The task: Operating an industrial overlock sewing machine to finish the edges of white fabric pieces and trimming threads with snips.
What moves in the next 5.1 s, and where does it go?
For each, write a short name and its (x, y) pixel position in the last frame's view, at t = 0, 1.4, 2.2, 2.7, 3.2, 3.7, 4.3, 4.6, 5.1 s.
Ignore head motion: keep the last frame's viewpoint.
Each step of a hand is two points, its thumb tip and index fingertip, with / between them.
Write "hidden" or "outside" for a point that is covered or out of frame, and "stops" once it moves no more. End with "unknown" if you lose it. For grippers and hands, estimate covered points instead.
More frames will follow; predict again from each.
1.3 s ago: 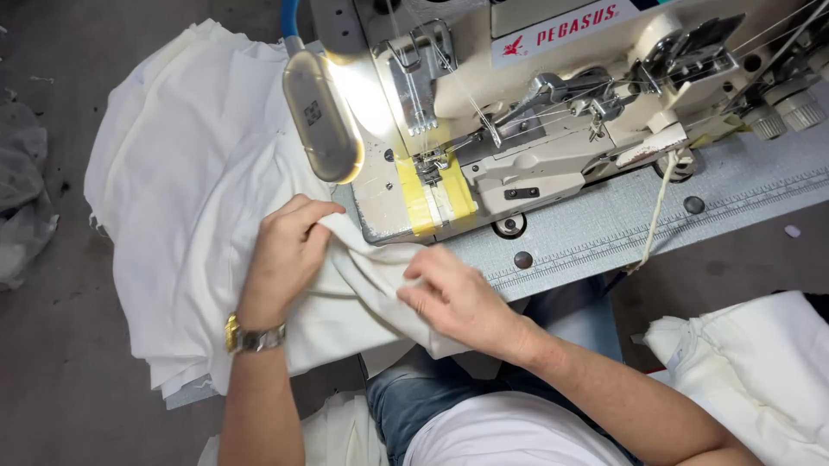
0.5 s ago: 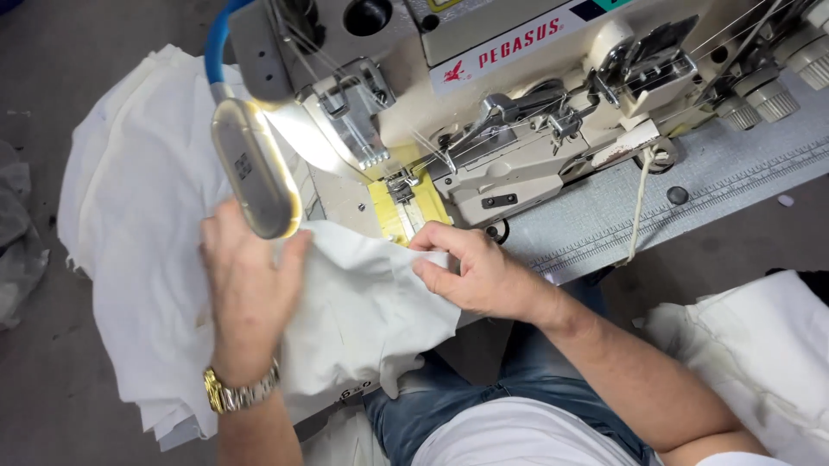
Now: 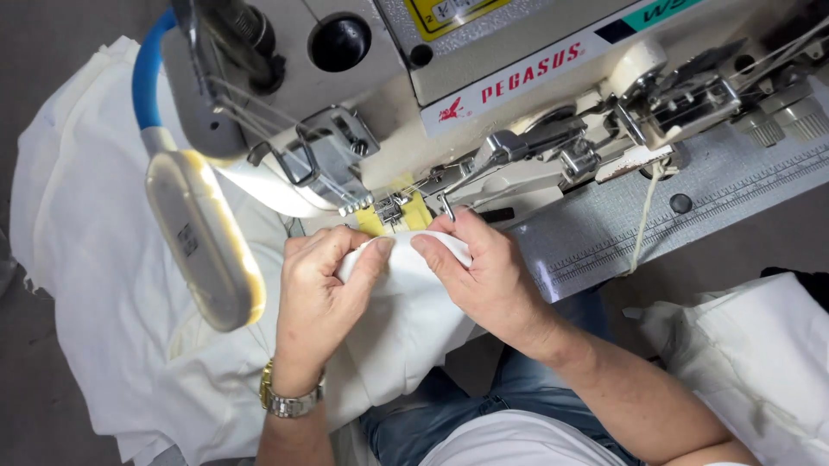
white fabric piece: (389, 324) (415, 295) (423, 301) (426, 312) (433, 308) (443, 290) (433, 296) (409, 293) (389, 306)
left hand: (387, 243)/(380, 260) (361, 212)/(357, 232) (392, 280)/(408, 229) (381, 261)/(390, 255) (395, 295)/(412, 239) (402, 304)/(414, 245) (407, 285)/(405, 235) (364, 328)/(343, 307) (340, 354)/(314, 336)
right hand: (423, 238)/(428, 237) (445, 186)/(444, 192) (445, 274)/(422, 254) (441, 269)/(419, 258) (475, 246)/(461, 217) (480, 242)/(486, 176) (471, 255)/(475, 225) (494, 279)/(488, 267) (440, 281)/(432, 265)

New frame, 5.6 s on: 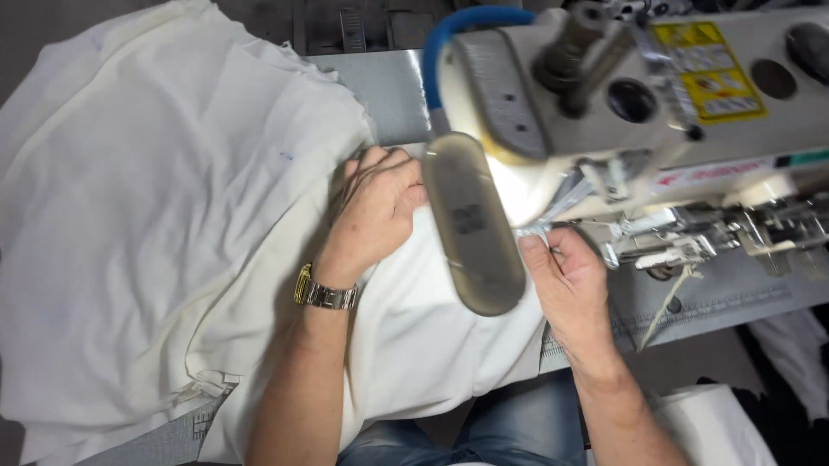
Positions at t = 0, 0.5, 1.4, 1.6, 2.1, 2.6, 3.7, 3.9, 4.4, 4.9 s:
white fabric piece: (427, 330) (426, 329) (436, 336) (424, 336) (421, 334) (425, 336) (433, 347) (438, 338) (445, 341) (442, 334)
left hand: (427, 187)/(421, 205) (424, 187)/(428, 205) (411, 190)/(417, 211) (418, 192)/(415, 210) (424, 210)/(419, 209) (411, 197)/(431, 204) (412, 226)/(406, 216) (408, 235)/(388, 243) (408, 239)/(420, 240) (432, 223)/(432, 231)
right hand: (533, 236)/(527, 245) (512, 268)/(525, 237) (494, 314)/(493, 302) (488, 321)/(485, 309) (496, 319)/(486, 298) (495, 321)/(486, 299) (492, 319)/(493, 322) (494, 320)/(494, 325) (497, 320)/(499, 329) (489, 317)/(493, 328)

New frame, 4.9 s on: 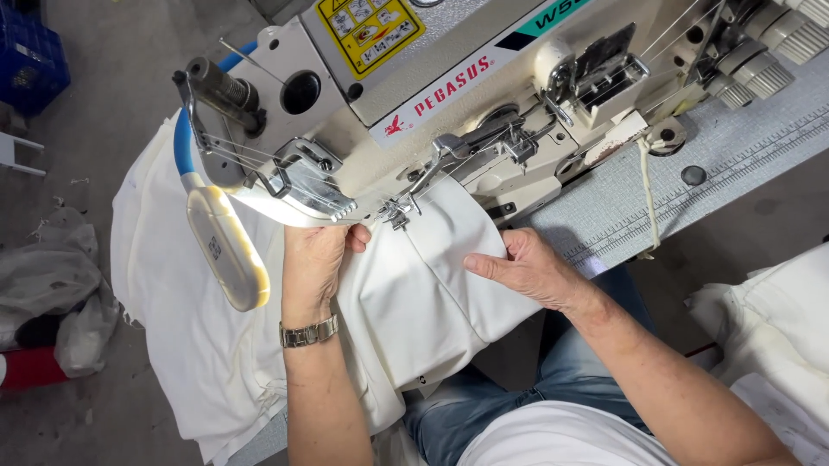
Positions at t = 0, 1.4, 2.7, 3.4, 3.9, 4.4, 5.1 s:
white fabric piece: (421, 291) (420, 284) (339, 331) (340, 371) (346, 384) (362, 380) (358, 394)
dark blue thread snips: hidden hidden hidden (450, 293) (355, 314) (366, 310) (400, 308)
left hand: (358, 205)/(362, 212) (363, 206)/(357, 211) (280, 318)/(272, 318) (298, 401)/(326, 398) (302, 402)/(331, 409) (305, 422)/(345, 413) (312, 390)/(323, 367)
right hand: (476, 259)/(487, 267) (465, 284)/(462, 283) (552, 341)/(552, 343) (478, 288)/(464, 299) (391, 302)/(386, 312) (389, 309)/(397, 314) (383, 344)/(381, 300)

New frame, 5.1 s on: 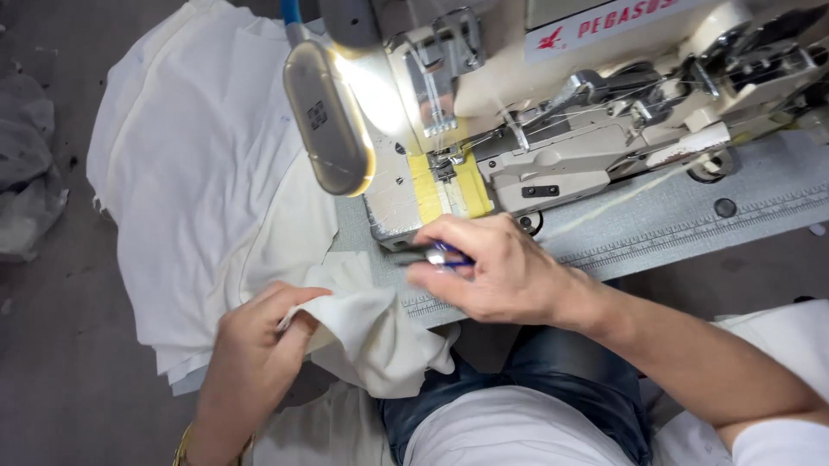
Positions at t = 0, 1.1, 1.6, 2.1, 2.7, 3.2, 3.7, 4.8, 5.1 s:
white fabric piece: (367, 334) (449, 295) (441, 294) (446, 289) (447, 293) (440, 288) (438, 288) stops
dark blue thread snips: (438, 256) (514, 273) (491, 247) (502, 259) (502, 255) (500, 270) (503, 270) (505, 280) (508, 281)
left hand: (320, 320)/(336, 299) (451, 276)/(468, 252) (428, 255)/(432, 231) (434, 255)/(432, 223) (439, 258)/(441, 234) (466, 267)/(457, 245) (464, 268)/(453, 247) (465, 287)/(455, 264) (466, 283)/(456, 258)
right hand: (414, 287)/(417, 245) (474, 274)/(468, 233) (507, 253)/(496, 263) (482, 267)/(471, 244) (482, 260)/(477, 248) (483, 269)/(469, 268) (483, 272)/(469, 260) (489, 270)/(477, 276) (490, 268)/(482, 283)

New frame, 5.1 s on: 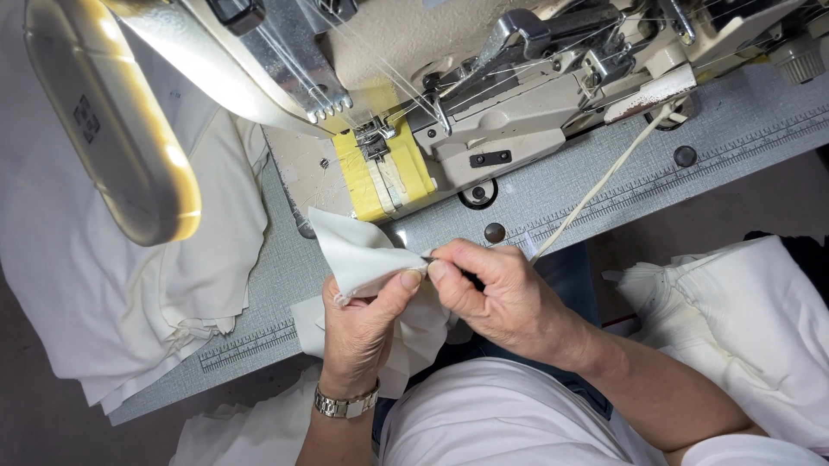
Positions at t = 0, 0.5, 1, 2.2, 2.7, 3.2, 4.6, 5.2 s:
white fabric piece: (382, 291) (380, 296) (391, 298) (359, 317) (369, 320) (371, 311) (382, 299) (385, 300)
dark blue thread snips: (460, 274) (456, 277) (467, 269) hidden (456, 302) (481, 295) (444, 283) (445, 284)
left hand: (416, 276)/(403, 248) (412, 274)/(402, 249) (393, 268)/(396, 251) (346, 279)/(377, 277) (376, 306)/(392, 279) (376, 298)/(395, 285) (372, 292)/(383, 263) (374, 292)/(385, 263)
right hand: (438, 263)/(431, 279) (432, 269)/(432, 280) (449, 260)/(440, 275) (392, 312)/(353, 294) (414, 293)/(407, 276) (440, 284)/(440, 295) (431, 293)/(423, 278) (430, 292)/(426, 279)

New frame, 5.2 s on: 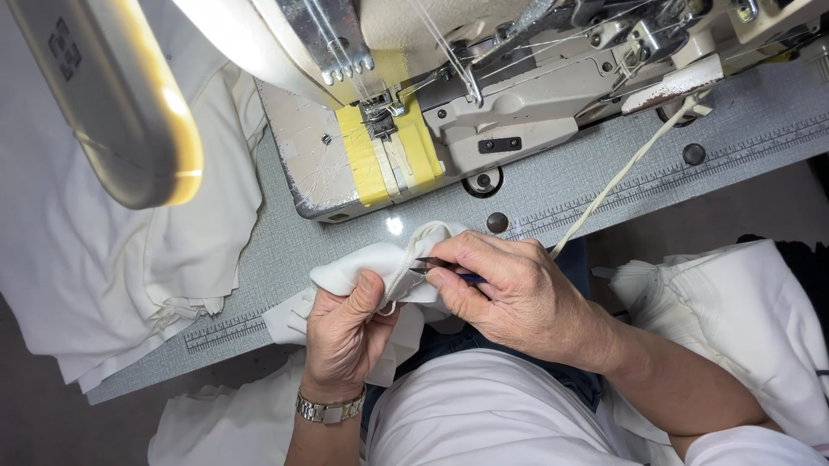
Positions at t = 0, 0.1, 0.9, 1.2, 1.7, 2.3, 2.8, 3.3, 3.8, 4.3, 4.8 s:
white fabric piece: (382, 285) (383, 285) (368, 284) (370, 285) (369, 281) (365, 279) (367, 281) (365, 281) (362, 291) (368, 286) (370, 283)
dark blue thread snips: (449, 269) (450, 269) (462, 293) (483, 281) (466, 293) (456, 271) (455, 270) (446, 276) (435, 289) (465, 286) (493, 273)
left hand: (372, 276)/(383, 246) (372, 276)/(383, 246) (393, 296)/(398, 247) (402, 300)/(405, 254) (411, 284)/(401, 245) (406, 279)/(401, 252) (407, 278)/(403, 253) (412, 279)/(409, 255) (415, 300)/(408, 274) (382, 284)/(392, 315) (391, 284)/(404, 255)
right hand: (433, 277)/(429, 264) (433, 277)/(429, 264) (445, 270)/(440, 270) (455, 274)/(458, 280) (440, 287)/(446, 294) (440, 278)/(434, 266) (440, 277)/(436, 266) (439, 272)/(442, 269) (439, 290)/(444, 274) (440, 287)/(443, 269) (463, 288)/(466, 290)

